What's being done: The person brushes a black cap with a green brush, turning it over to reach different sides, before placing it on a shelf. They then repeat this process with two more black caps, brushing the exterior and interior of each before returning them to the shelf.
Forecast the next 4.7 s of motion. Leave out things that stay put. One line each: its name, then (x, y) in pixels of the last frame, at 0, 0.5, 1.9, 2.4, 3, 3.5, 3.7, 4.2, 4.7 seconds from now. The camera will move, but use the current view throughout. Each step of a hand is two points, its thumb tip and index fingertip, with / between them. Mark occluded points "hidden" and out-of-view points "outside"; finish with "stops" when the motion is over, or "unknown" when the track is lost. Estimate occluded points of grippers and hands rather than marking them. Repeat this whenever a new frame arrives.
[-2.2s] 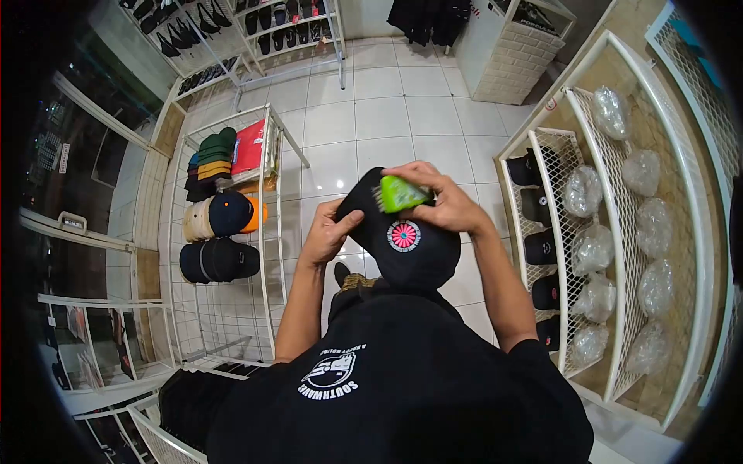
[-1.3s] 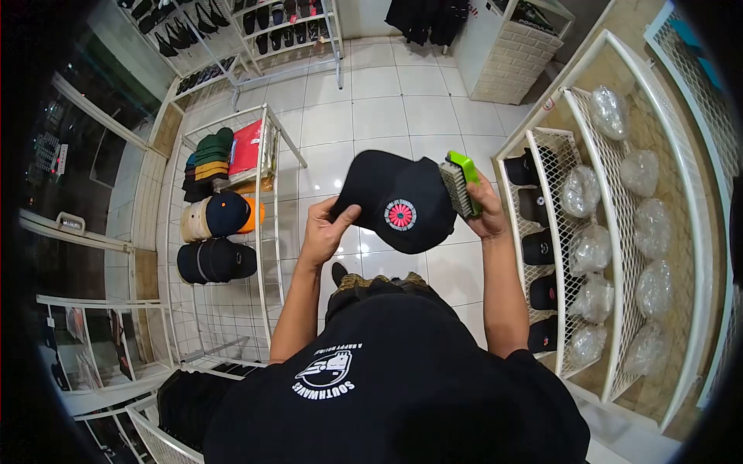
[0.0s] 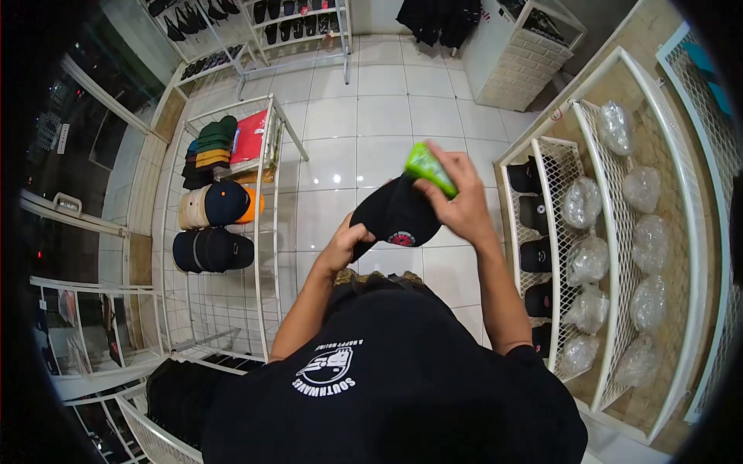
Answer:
black cap with pink round logo: (396, 215) (390, 208) (271, 166) (279, 203) (263, 203) (265, 205) (267, 198) (265, 197) (257, 206)
green brush: (430, 169) (442, 170) (336, 167) (292, 164) (274, 160) (282, 162) (295, 156) (298, 167) (274, 180)
left hand: (369, 238)/(374, 234) (354, 233)/(354, 232) (228, 169)/(248, 161) (260, 185)/(278, 172) (262, 197)/(274, 183) (266, 201)/(279, 188) (264, 200)/(276, 188) (262, 200)/(275, 187) (258, 169)/(272, 187)
right hand: (417, 185)/(423, 145) (432, 174)/(444, 144) (321, 170)/(342, 137) (290, 169)/(293, 139) (263, 171)/(277, 135) (273, 171)/(286, 138) (283, 166)/(301, 132) (287, 177)/(298, 143) (265, 196)/(273, 158)

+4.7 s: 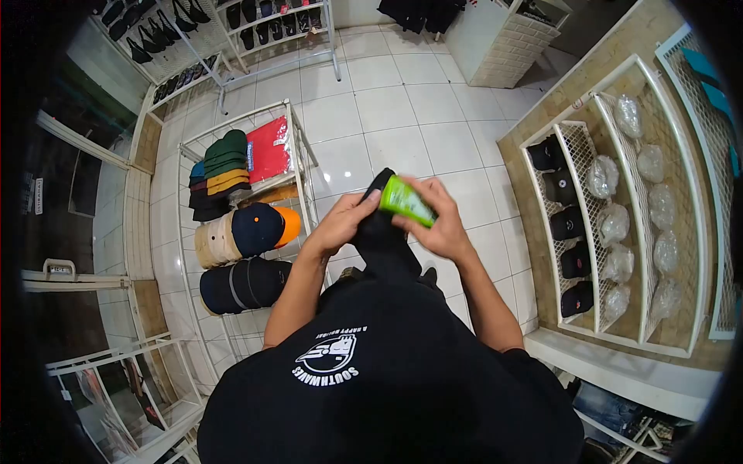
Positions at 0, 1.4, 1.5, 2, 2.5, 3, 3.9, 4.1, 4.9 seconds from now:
black cap with pink round logo: (383, 234) (382, 197) (387, 199) (393, 214) (389, 214) (379, 208) (383, 189) (376, 203) (378, 238)
green brush: (407, 202) (437, 201) (435, 200) (417, 177) (415, 185) (402, 196) (433, 195) (425, 196) (379, 196)
left hand: (380, 191)/(393, 209) (343, 184)/(368, 183) (357, 193)/(374, 191) (390, 218)/(395, 202) (381, 217)/(388, 205) (382, 214)/(388, 202) (366, 207)/(370, 190) (370, 206)/(369, 189) (370, 227)/(376, 215)
right hand: (397, 221)/(400, 177) (435, 191)/(433, 176) (435, 191)/(430, 178) (404, 184)/(423, 150) (402, 190)/(418, 158) (392, 204)/(408, 169) (428, 187)/(431, 171) (418, 193)/(423, 174) (373, 212)/(375, 170)

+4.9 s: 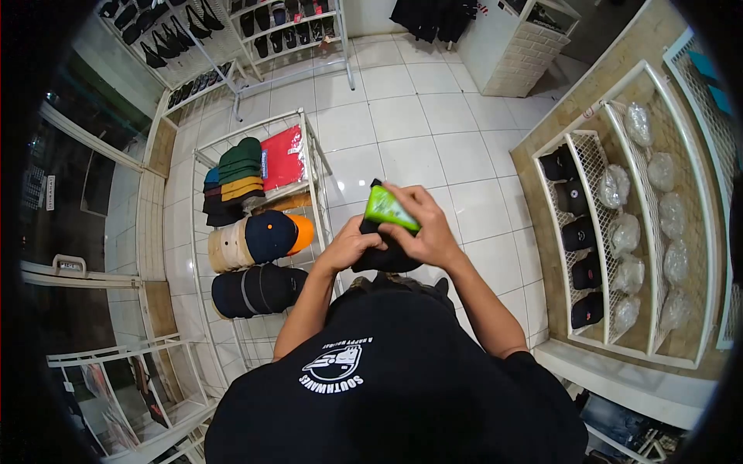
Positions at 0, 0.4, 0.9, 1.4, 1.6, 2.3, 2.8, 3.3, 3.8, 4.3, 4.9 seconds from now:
black cap with pink round logo: (389, 248) (395, 240) (397, 241) (391, 234) (387, 249) (382, 216) (393, 240) (387, 225) (385, 208) (386, 198) (393, 193)
green brush: (390, 208) (406, 195) (410, 199) (409, 194) (387, 214) (432, 203) (383, 222) (411, 185) (419, 207) (402, 241) (394, 267)
left hand: (381, 238)/(388, 226) (382, 251)/(390, 237) (382, 247)/(391, 233) (373, 251)/(384, 234) (378, 246)/(383, 224) (379, 229)/(375, 207) (391, 243)/(392, 219) (388, 239)/(388, 222) (370, 217)/(371, 199) (366, 210)/(366, 193) (374, 202)/(376, 185)
right hand: (384, 223)/(387, 182) (397, 207)/(407, 169) (402, 211)/(409, 173) (399, 208)/(412, 164) (381, 231)/(383, 185) (422, 212)/(428, 180) (377, 239)/(374, 189) (401, 196)/(415, 157) (408, 219)/(429, 181) (401, 250)/(399, 211) (404, 274)/(389, 239)

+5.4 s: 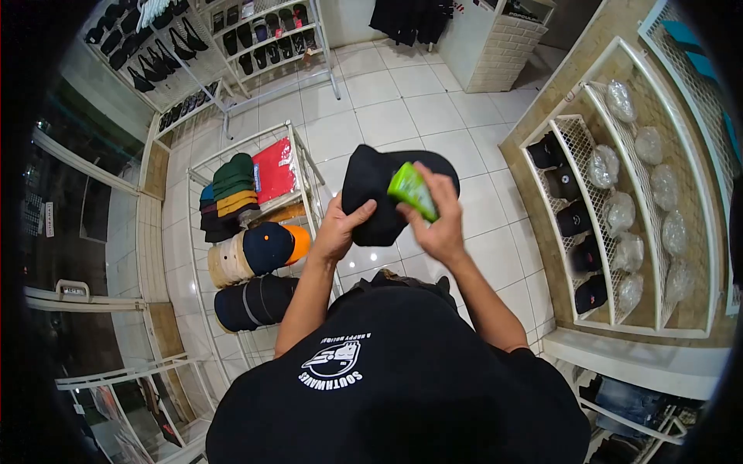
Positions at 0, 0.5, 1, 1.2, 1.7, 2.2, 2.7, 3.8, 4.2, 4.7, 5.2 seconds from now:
black cap with pink round logo: (383, 194) (375, 217) (374, 195) (379, 219) (369, 212) (383, 207) (383, 190) (388, 180) (400, 193) (386, 211) (406, 209)
green brush: (413, 191) (392, 171) (381, 213) (400, 174) (391, 210) (416, 199) (416, 200) (457, 165) (464, 162) (404, 172) (380, 171)
left hand: (372, 200)/(375, 186) (374, 219)/(376, 203) (361, 212)/(364, 195) (377, 228)/(381, 212) (370, 223)/(372, 208) (373, 207)/(378, 201) (357, 190)/(365, 183) (394, 225)/(403, 209) (357, 197)/(342, 167) (378, 223)/(379, 207) (379, 226)/(380, 201)
right hand: (402, 209)/(417, 163) (380, 182)/(389, 147) (375, 231)/(376, 185) (390, 182)/(405, 147) (383, 226)/(389, 183) (412, 210)/(421, 169) (406, 212)/(421, 176) (425, 165)/(441, 159) (435, 179)/(449, 146) (397, 181)/(419, 143) (372, 185)/(389, 152)

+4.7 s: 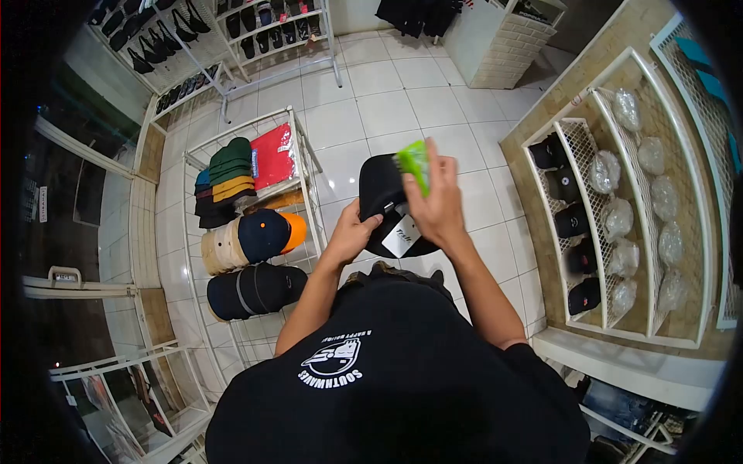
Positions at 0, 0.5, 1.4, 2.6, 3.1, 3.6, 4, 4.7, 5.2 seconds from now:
black cap with pink round logo: (391, 204) (412, 203) (409, 209) (414, 201) (408, 217) (397, 205) (394, 217) (399, 212) (393, 203)
green brush: (414, 166) (388, 163) (405, 163) (387, 184) (411, 164) (418, 172) (404, 168) (399, 184) (424, 171)
left hand: (382, 216)/(384, 199) (384, 219)/(386, 194) (386, 223)/(389, 192) (372, 217)/(372, 184) (381, 218)/(388, 182) (385, 204)/(384, 194) (375, 190)/(374, 204) stops
right hand: (407, 174)/(432, 137) (379, 177)/(399, 144) (398, 166)/(420, 135) (380, 190)/(400, 160) (403, 169)/(425, 142) (408, 177)/(432, 144) (396, 186)/(404, 150) (392, 200)/(400, 169) (412, 189)/(421, 160)

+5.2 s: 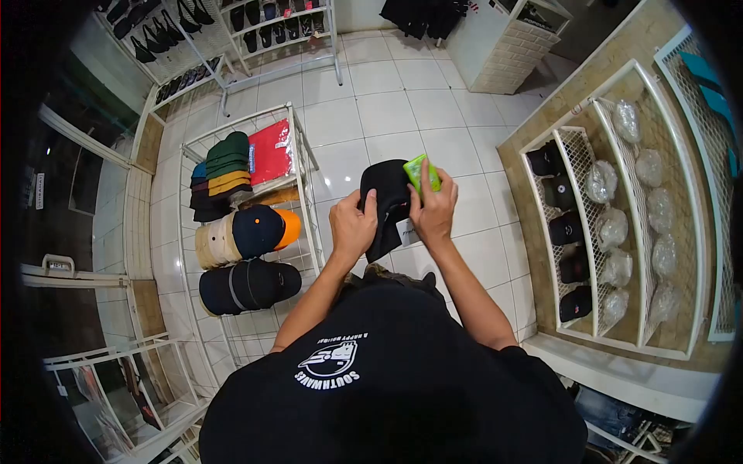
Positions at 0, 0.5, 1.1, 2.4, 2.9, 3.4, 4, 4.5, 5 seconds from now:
black cap with pink round logo: (389, 205) (393, 206) (388, 208) (385, 216) (379, 215) (386, 205) (386, 175) (397, 203) (396, 222)
green brush: (421, 174) (421, 163) (417, 176) (408, 174) (395, 178) (438, 163) (444, 174) (441, 169) (407, 175)
left hand: (374, 187)/(369, 202) (381, 192)/(377, 204) (372, 192)/(366, 208) (371, 196)/(365, 210) (368, 191)/(361, 207) (352, 187)/(346, 203) (346, 193)/(352, 185) (372, 192)/(352, 172) (381, 196)/(371, 197)
right hand: (409, 192)/(419, 163) (410, 174)/(425, 145) (408, 188)/(422, 159) (403, 190)/(408, 161) (390, 192)/(395, 160) (433, 169)/(449, 146) (420, 171)/(447, 153) (430, 185)/(429, 169) (402, 184)/(422, 152)

